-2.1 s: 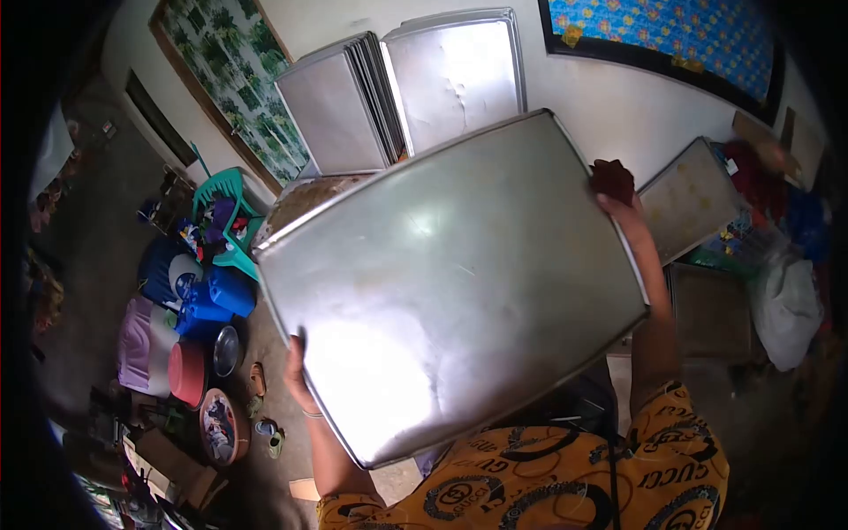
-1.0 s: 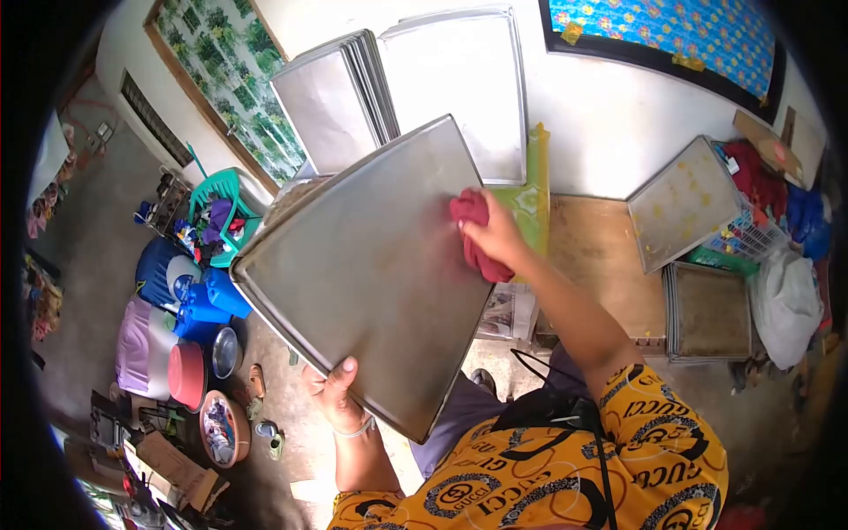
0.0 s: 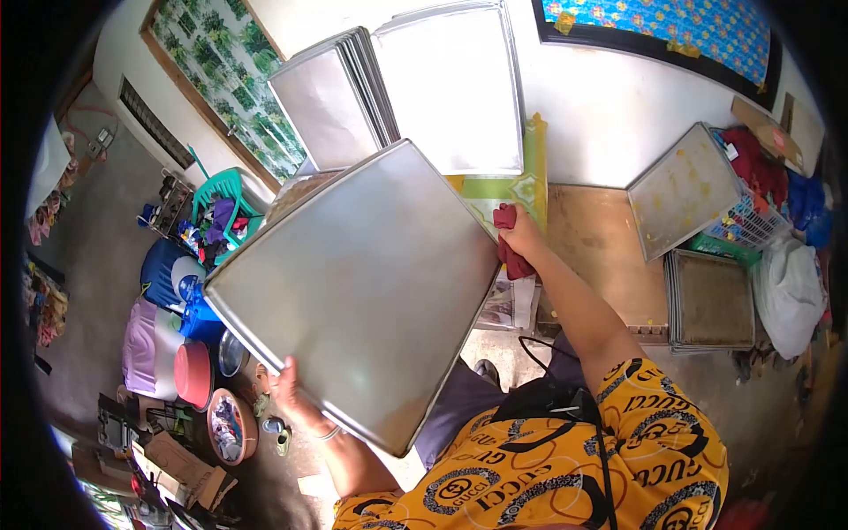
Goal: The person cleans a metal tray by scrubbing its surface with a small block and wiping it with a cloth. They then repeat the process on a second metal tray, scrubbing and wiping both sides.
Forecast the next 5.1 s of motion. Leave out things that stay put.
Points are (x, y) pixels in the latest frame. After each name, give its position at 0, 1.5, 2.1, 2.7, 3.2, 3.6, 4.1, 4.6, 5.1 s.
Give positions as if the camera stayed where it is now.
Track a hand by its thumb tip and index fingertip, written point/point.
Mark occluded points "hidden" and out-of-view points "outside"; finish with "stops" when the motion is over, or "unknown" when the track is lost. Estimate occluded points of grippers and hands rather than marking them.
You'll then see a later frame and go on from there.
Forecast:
shiny silver metal tray: (360, 291) (547, 279) (562, 47) (457, 97) stops
dark red cloth: (511, 242) hidden (476, 230) stops
left hand: (287, 359)/(287, 351) (376, 263)/(404, 240) (426, 222)/(404, 205) unknown
right hand: (501, 227)/(513, 205) (727, 253)/(700, 251) outside (402, 33)/(409, 20) (463, 175)/(448, 156) (609, 267)/(610, 271) (642, 325)/(640, 329) (658, 368)/(655, 374) (687, 339)/(681, 342)

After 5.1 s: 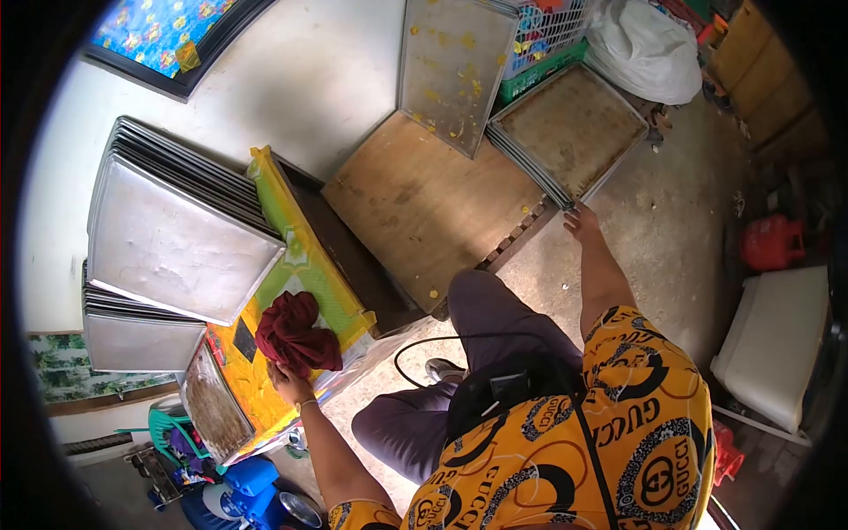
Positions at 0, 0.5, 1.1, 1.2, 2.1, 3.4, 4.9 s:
brown-stained metal tray: (572, 130) (572, 129) (599, 135) (609, 143) (519, 187) (417, 90) (349, 276)
left hand: (278, 361)/(270, 358) (277, 361)/(270, 358) (278, 362)/(270, 358) (279, 362)/(271, 359) (278, 365)/(272, 363) (276, 369)/(273, 366) (359, 462)/(347, 417)
right hand: (575, 197)/(572, 201) (578, 180)/(576, 188) (622, 171)/(621, 165) (635, 177)/(635, 169) (556, 142)/(560, 130) (435, 50)/(453, 40) (619, 255)/(601, 198)

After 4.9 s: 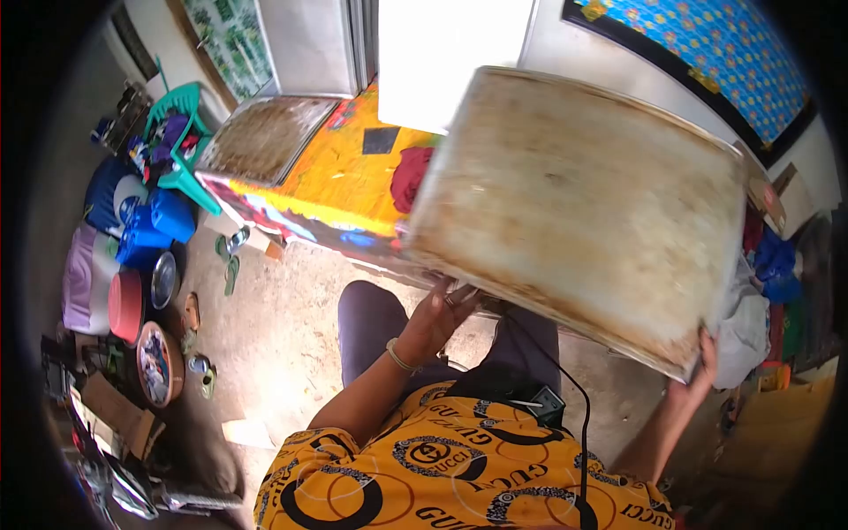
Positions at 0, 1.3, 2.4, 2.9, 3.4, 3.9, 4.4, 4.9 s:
brown-stained metal tray: (580, 212) (244, 286) (385, 272) (374, 269) (362, 269) (358, 272) (365, 267) (369, 262)
small dark gray scrubbing block: (379, 140) (374, 146) (429, 283) (402, 261) (386, 227) (367, 212) (333, 240) (384, 222)
left hand: (436, 296)/(453, 264) (221, 381)/(209, 364) (381, 335)/(389, 322) (374, 338)/(384, 321) (376, 341)/(382, 320) (377, 343)/(384, 323) (386, 348)/(385, 327) (381, 339)/(385, 322)
right hand: (706, 335)/(708, 314) (353, 179)/(367, 148) (428, 302)/(415, 290) (391, 277)/(386, 266) (375, 239)/(377, 232) (357, 226)/(361, 223) (316, 256)/(320, 249) (298, 263)/(303, 262)

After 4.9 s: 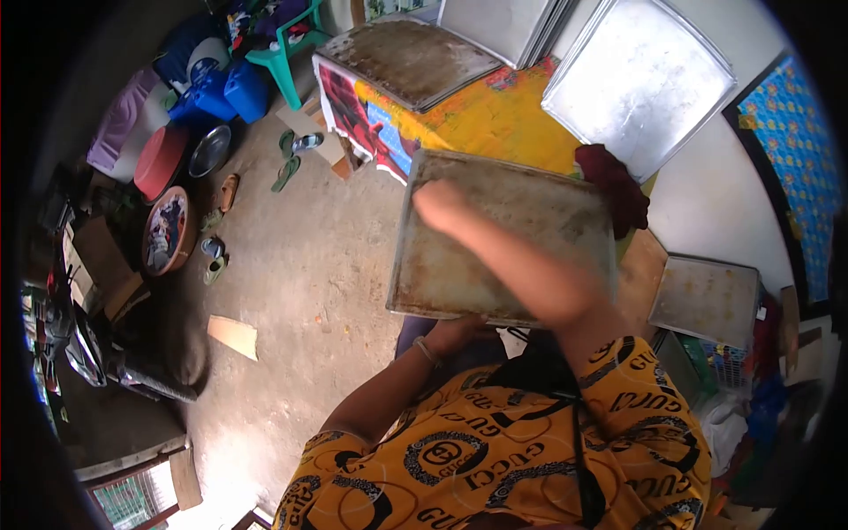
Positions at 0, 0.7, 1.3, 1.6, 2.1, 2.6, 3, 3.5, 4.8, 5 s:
brown-stained metal tray: (504, 238) (513, 249) (518, 247) (519, 246) (520, 243) (511, 241) (516, 243) (505, 239) (520, 243) (522, 244)
small dark gray scrubbing block: (522, 208) (589, 220) (598, 267) (593, 200) (601, 307) (454, 267) (599, 228) hidden (551, 264) (505, 301)
right hand: (430, 204)/(431, 204) (595, 229)/(581, 209) (584, 271)/(582, 256) (581, 195)/(577, 192) (591, 322)/(583, 300) (439, 280)/(436, 269) (588, 234)/(589, 238) (571, 208)/(570, 209) (538, 274)/(539, 269) (494, 319)/(481, 297)

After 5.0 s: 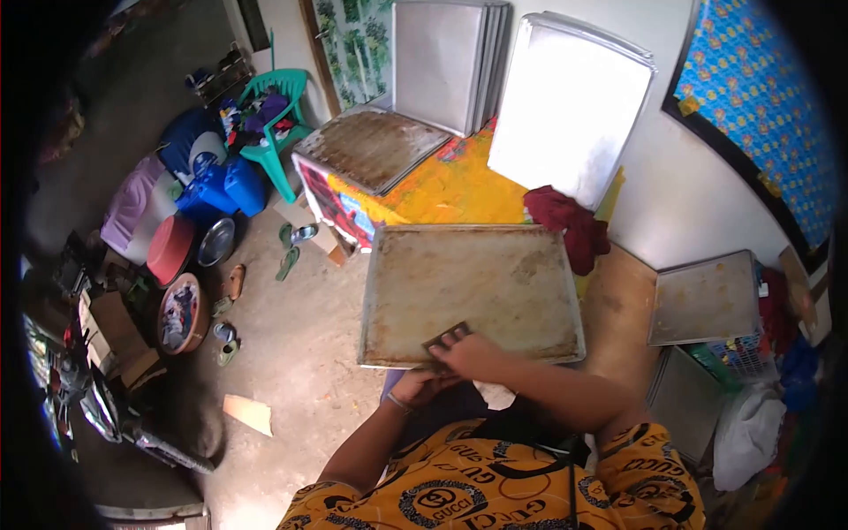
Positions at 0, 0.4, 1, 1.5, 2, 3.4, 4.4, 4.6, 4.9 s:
dark red cloth: (570, 224) (570, 224) (570, 224) (570, 224) (570, 224) (602, 227) (575, 255) (571, 254) (570, 247)
brown-stained metal tray: (470, 294) (461, 296) (458, 298) (467, 295) (466, 294) (479, 296) (497, 306) (481, 300) (490, 309)
small dark gray scrubbing block: (447, 342) (571, 340) (418, 337) (551, 340) (522, 272) (477, 180) stops
left hand: (440, 371)/(453, 352) (445, 371)/(460, 354) (447, 376)/(458, 356) (446, 366)/(460, 349) (449, 366)/(462, 353) (447, 357)/(454, 345) (371, 412)/(374, 395) (349, 321)/(353, 317) (378, 333)/(402, 336)
right hand: (454, 364)/(440, 347) (583, 354)/(560, 349) (427, 354)/(405, 356) (566, 354)/(540, 350) (512, 277)/(504, 264) (630, 213)/(635, 215) (549, 262)/(561, 244) (549, 261)/(560, 244) (563, 248)/(571, 240)

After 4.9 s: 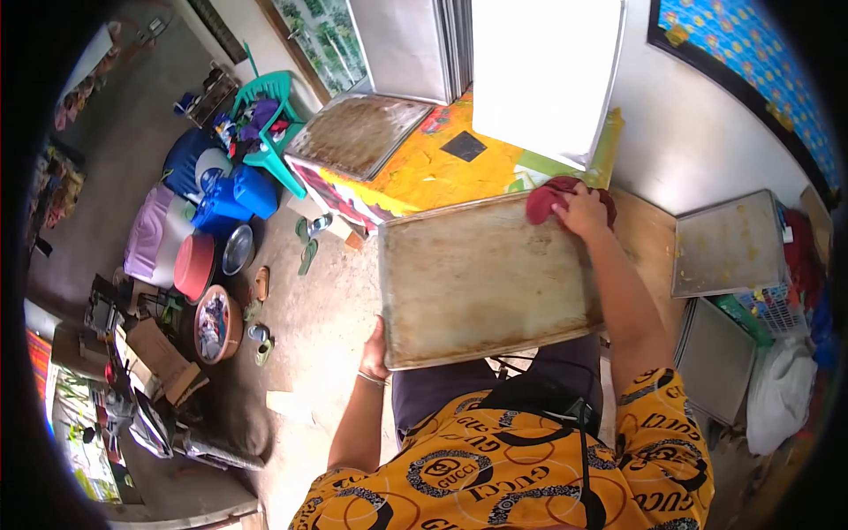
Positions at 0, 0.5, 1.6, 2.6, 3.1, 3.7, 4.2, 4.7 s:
dark red cloth: (567, 203) (572, 222) (402, 258) (625, 275) (580, 234) (453, 272) (416, 339) (509, 319)
brown-stained metal tray: (488, 278) (494, 282) (465, 256) (469, 262) (462, 262) stops
left hand: (378, 316)/(404, 315) (401, 326)/(424, 323) (405, 325)/(427, 318) (413, 334)/(423, 317) (399, 323)/(422, 312) (389, 321)/(425, 308) (374, 325)/(417, 306) (414, 331)/(424, 314)
right hand: (555, 205)/(565, 195) (566, 198)/(586, 192) (382, 296)/(373, 278) (638, 244)/(637, 238) (621, 181)/(614, 174) (438, 284)/(448, 237) (426, 374)/(405, 343) (526, 330)/(513, 321)

